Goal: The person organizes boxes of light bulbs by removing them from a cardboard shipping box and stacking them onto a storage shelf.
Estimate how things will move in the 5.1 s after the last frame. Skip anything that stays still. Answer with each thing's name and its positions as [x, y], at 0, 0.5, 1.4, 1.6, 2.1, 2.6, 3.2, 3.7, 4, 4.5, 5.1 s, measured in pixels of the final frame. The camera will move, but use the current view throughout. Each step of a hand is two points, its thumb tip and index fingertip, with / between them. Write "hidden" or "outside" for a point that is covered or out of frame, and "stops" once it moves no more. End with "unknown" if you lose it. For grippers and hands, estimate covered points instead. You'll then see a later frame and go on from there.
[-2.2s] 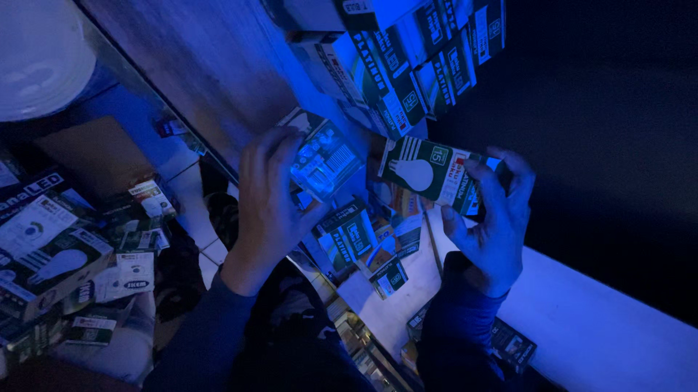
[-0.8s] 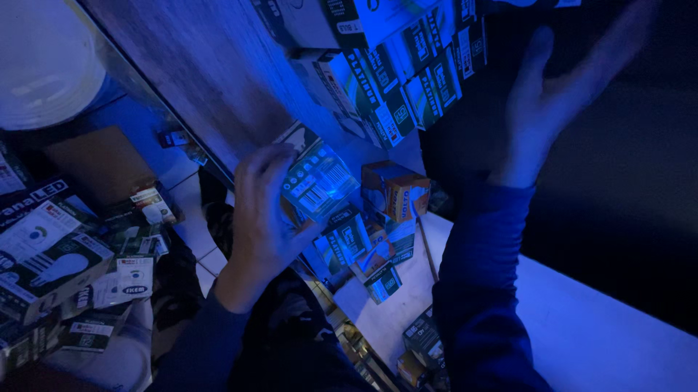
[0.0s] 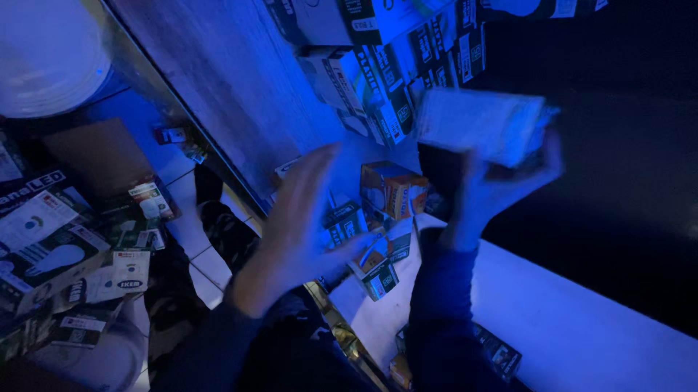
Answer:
green and white LED bulb box: [482, 126] [520, 46] [556, 42] stops
orange Volto bulb box: [394, 191] [394, 191] [394, 191] [394, 191] [394, 191] [394, 191] [394, 191] [394, 191] [394, 191] [398, 173] [445, 96]
left hand: [365, 234]/[334, 151] [295, 220]/[271, 177] outside/[32, 365] outside unknown
right hand: [470, 142]/[545, 134] [510, 49]/[582, 56] outside/[178, 370] outside unknown

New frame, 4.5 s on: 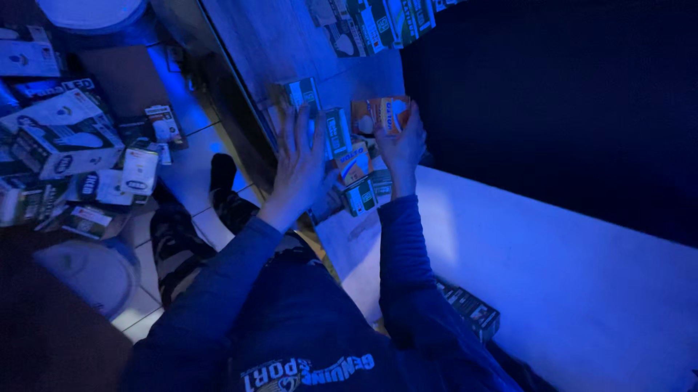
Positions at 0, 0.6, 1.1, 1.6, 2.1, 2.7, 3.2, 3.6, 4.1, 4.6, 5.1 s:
orange Volto bulb box: [382, 117] [435, 49] [435, 47] [449, 26] stops
green and white LED bulb box: [380, 161] [380, 161] [380, 161] [380, 161] [380, 161] [380, 161] [384, 137] [382, 130] [418, 106] [454, 68] [439, 67]
left hand: [336, 174]/[320, 113] [327, 152]/[321, 110] [337, 151]/[328, 97] [346, 133]/[331, 81] [348, 137]/[323, 97] [348, 143]/[317, 98] [361, 122]/[340, 72] [362, 125]/[343, 75] [363, 126]/[341, 77] [364, 127]/[346, 75] [358, 133]/[346, 83]
right hand: [378, 127]/[417, 102] [433, 61]/[467, 36] [422, 71]/[455, 50] [384, 137]/[395, 105] [382, 134]/[423, 101] [391, 133]/[430, 95] [390, 160]/[407, 144] [382, 159]/[404, 135] [418, 136]/[454, 122] [437, 90]/[483, 59] [432, 87]/[466, 62]

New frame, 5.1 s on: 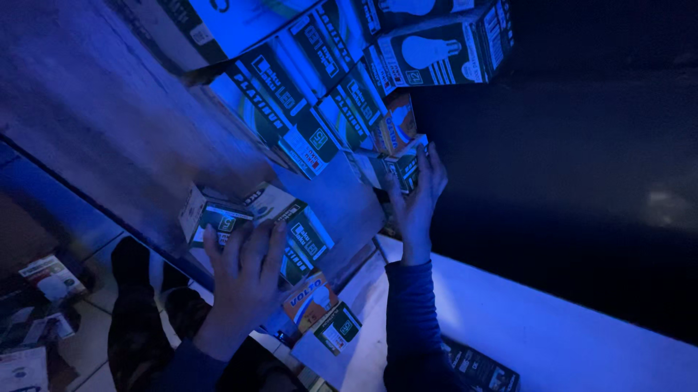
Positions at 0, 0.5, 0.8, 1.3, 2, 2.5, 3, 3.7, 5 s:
green and white LED bulb box: [393, 166] [406, 159] stops
green Laku LED Platinum box: [292, 229] [292, 229] [301, 228] [374, 212] [410, 206] stops
green and white 15W bulb box: [337, 328] [337, 328] [337, 328] [337, 328] [337, 328] [337, 328] [337, 328] [466, 190] [455, 111]
orange Volto bulb box: [309, 302] [309, 302] [309, 302] [309, 302] [309, 302] [309, 302] [309, 302] [292, 285] [300, 268]
left hand: [307, 272]/[279, 224] [316, 274]/[284, 220] [307, 279]/[281, 221] [308, 251]/[272, 207] [242, 280]/[200, 242] [245, 279]/[180, 247] [296, 333]/[279, 288] [295, 325]/[284, 274] [304, 305]/[282, 256]
right hand: [389, 177]/[422, 148] [321, 283]/[337, 221] [293, 288]/[314, 221] [372, 247]/[408, 212] [402, 228]/[440, 208] [407, 257]/[433, 236] [312, 363]/[336, 273] [466, 225]/[532, 208] [313, 324]/[326, 253]

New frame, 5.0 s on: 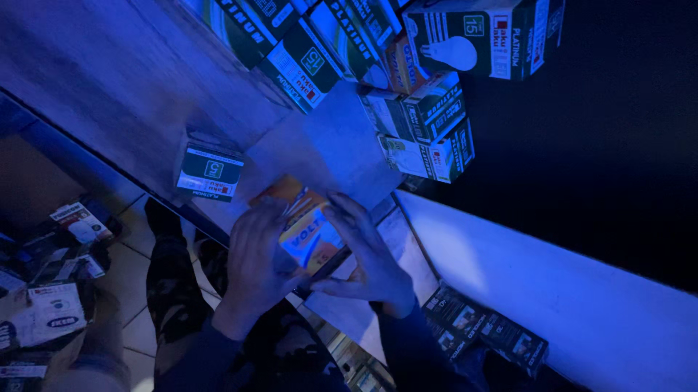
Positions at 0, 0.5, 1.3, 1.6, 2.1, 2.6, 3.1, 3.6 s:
orange Volto bulb box: [303, 229] [332, 183] [524, 135] [504, 105] [487, 76] stops
small green 5W bulb box: [209, 168] [209, 168] [211, 176] [207, 174] [285, 175] [399, 199] [488, 124] [486, 142]
left hand: [308, 267]/[283, 215] [272, 239]/[227, 203] [235, 200]/[179, 166] [234, 200]/[178, 165] [298, 212]/[259, 165] [406, 242]/[395, 177] [297, 256]/[270, 210] [262, 280]/[228, 244]
right hand: [317, 286]/[330, 213] [322, 227]/[364, 173] [511, 163]/[576, 163] [505, 124]/[570, 112] [490, 139]/[582, 133] [381, 214]/[425, 182] [477, 138]/[534, 126] [388, 214]/[424, 194]

